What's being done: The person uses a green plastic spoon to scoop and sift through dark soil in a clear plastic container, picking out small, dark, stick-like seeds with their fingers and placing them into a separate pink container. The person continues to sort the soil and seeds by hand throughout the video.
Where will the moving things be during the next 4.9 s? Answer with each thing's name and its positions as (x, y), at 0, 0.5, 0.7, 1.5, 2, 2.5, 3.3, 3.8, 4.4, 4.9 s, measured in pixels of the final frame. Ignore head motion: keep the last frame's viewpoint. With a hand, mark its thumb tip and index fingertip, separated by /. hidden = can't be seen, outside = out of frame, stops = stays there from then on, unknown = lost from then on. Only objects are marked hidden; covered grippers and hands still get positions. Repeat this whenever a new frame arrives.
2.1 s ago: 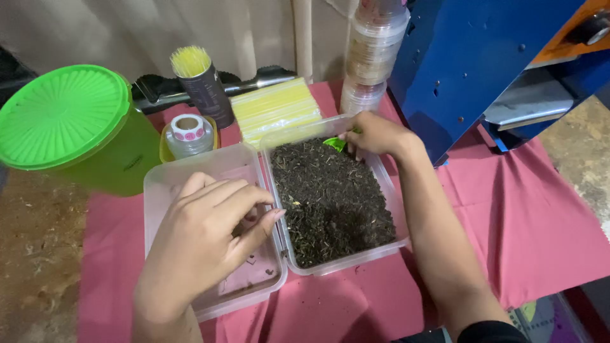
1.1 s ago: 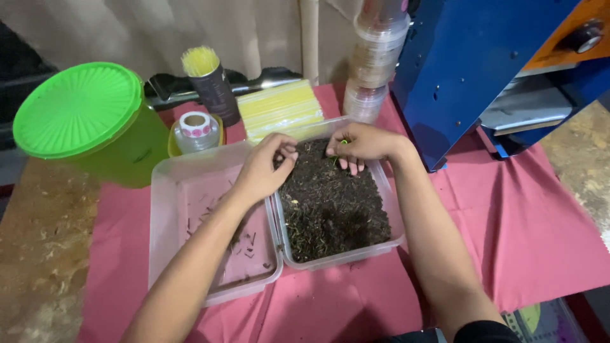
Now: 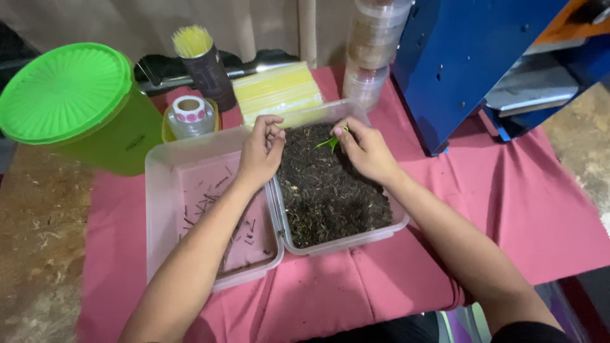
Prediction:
green plastic spoon: (333, 141) (330, 125) (328, 128) (329, 152) (334, 144) (329, 169) (318, 215) (326, 189) (329, 177) (329, 190)
left hand: (279, 134)/(279, 123) (282, 137)/(283, 127) (283, 137)/(284, 128) (283, 137)/(284, 129) (284, 138)/(285, 130) stops
right hand: (339, 129)/(334, 136) (344, 125)/(336, 122) (336, 133)/(331, 129) (335, 136)/(330, 147) (333, 141)/(336, 139) (340, 168)/(332, 164) (332, 203)/(334, 207) (343, 181)/(346, 186) (344, 168)/(349, 170) (348, 167)/(351, 151)

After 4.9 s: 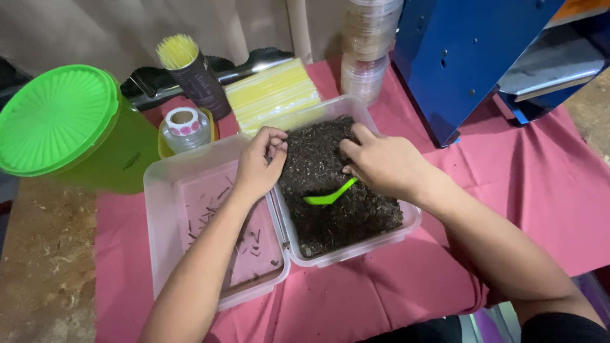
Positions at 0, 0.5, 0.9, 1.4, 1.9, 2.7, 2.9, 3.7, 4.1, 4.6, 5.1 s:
green plastic spoon: (331, 197) (315, 200) (311, 197) (314, 202) (326, 200) stops
thin brown stick-like seed: hidden hidden hidden hidden (329, 161) (300, 171) (305, 165) (300, 139) (209, 157) (121, 195) (122, 208)
left hand: (282, 146)/(284, 139) (281, 145)/(284, 139) (282, 146)/(284, 139) (278, 141)/(279, 134) (250, 134)/(246, 136) (291, 173)/(292, 177) (292, 171)/(286, 179) (279, 150)/(278, 154) (186, 168)/(186, 173) (100, 218)/(105, 220) (106, 224)/(110, 230)
right hand: (349, 170)/(351, 153) (338, 207)/(343, 209) (334, 199)/(333, 207) (335, 199)/(334, 193) (340, 163)/(326, 158) (304, 177)/(298, 172) (316, 169)/(310, 153) (318, 131)/(324, 130) (227, 141)/(235, 146) (141, 177)/(146, 178) (140, 191)/(146, 197)

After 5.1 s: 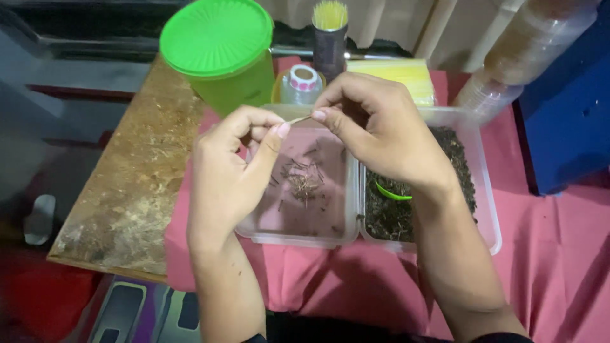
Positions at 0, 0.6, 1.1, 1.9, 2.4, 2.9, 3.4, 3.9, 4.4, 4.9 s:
green plastic spoon: (396, 196) (396, 196) (396, 196) (396, 196) (396, 196) (390, 199) (451, 174) (460, 136) (425, 134) (425, 156)
left hand: (284, 127)/(284, 133) (269, 143)/(270, 146) (276, 145)/(277, 152) (427, 129)/(424, 130) (438, 128)/(433, 132) (429, 126)/(421, 131) (421, 125)/(412, 132) (419, 125)/(411, 130) (417, 130)/(409, 132) (418, 134)/(407, 135)
right hand: (316, 112)/(318, 118) (311, 128)/(314, 135) (320, 127)/(325, 137) (473, 114)/(479, 125) (477, 122)/(476, 133) (417, 199)/(415, 186) (449, 160)/(451, 165) (469, 138)/(471, 135) (436, 147)/(420, 135) (449, 165)/(421, 152)

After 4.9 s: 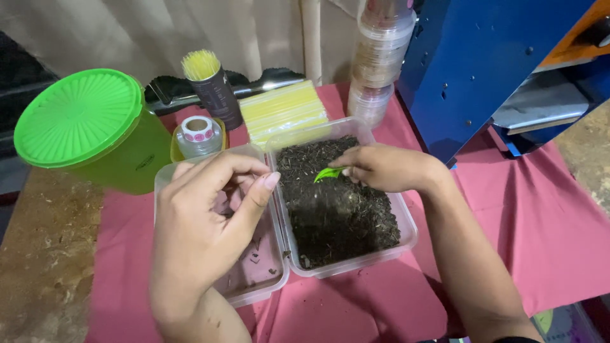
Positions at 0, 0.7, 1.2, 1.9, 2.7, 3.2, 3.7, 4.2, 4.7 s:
green plastic spoon: (330, 172) (319, 154) (337, 175) (357, 136) (326, 169) (323, 163) (318, 151) (325, 174) (320, 145)
left hand: (274, 177)/(266, 180) (274, 180)/(268, 181) (269, 184)/(264, 182) (272, 188)/(266, 183) (265, 193)/(258, 183) (272, 196)/(267, 186) (281, 199)/(277, 190) (288, 201)/(283, 191) (288, 207)/(285, 194)
right hand: (353, 174)/(328, 168) (337, 162)/(322, 150) (358, 172)/(332, 176) (370, 135)/(371, 138) (338, 165)/(341, 178) (338, 160)/(333, 173) (339, 152)/(319, 144) (333, 170)/(343, 183) (341, 154)/(330, 147)

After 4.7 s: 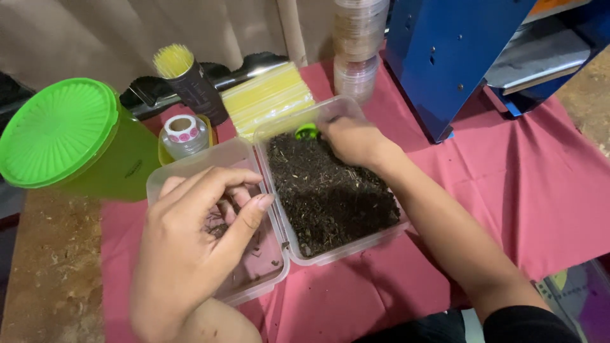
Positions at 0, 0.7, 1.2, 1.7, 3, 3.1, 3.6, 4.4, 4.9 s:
green plastic spoon: (308, 131) (318, 161) (312, 129) (316, 146) (326, 168) (329, 167) (340, 143) (333, 100) (337, 108)
left hand: (266, 203)/(262, 190) (268, 207)/(263, 191) (273, 208)/(268, 189) (275, 211)/(270, 188) (283, 215)/(278, 189) (286, 213)/(281, 188) (290, 216)/(284, 187) (306, 203)/(303, 135) (318, 191)/(314, 140)
right hand: (331, 137)/(320, 131) (328, 154)/(345, 160) (350, 135)/(321, 126) (331, 143)/(335, 149) (353, 162)/(330, 158) (359, 162)/(332, 155) (384, 152)/(352, 132) (405, 134)/(375, 90) (413, 147)/(379, 100)

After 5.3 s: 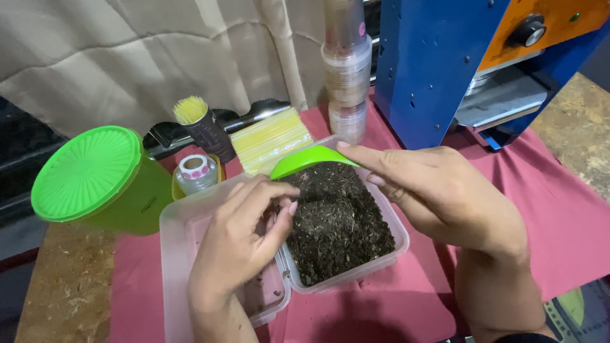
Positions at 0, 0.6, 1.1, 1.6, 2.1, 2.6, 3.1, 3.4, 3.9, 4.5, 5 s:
green plastic spoon: (313, 156) (350, 195) (314, 241) (313, 222) (325, 190) (334, 181) (329, 187) (330, 181) (328, 182) (323, 181) (320, 186)
left hand: (293, 206)/(298, 195) (291, 213)/(292, 216) (293, 207)/(285, 212) (288, 206)/(281, 214) (291, 206)/(282, 214) (278, 206)/(270, 215) (285, 210)/(278, 216) (284, 212)/(278, 216) (304, 221)/(297, 203) (329, 213)/(314, 159) (323, 200)/(318, 177)
right hand: (374, 186)/(345, 147) (375, 201)/(354, 187) (319, 216)/(331, 221) (320, 203)/(327, 203) (328, 183)/(336, 186) (350, 160)/(352, 167) (344, 176)/(343, 179) (337, 167)/(331, 175) (333, 153)/(328, 158) (345, 143)/(325, 140) (334, 155)/(319, 153)

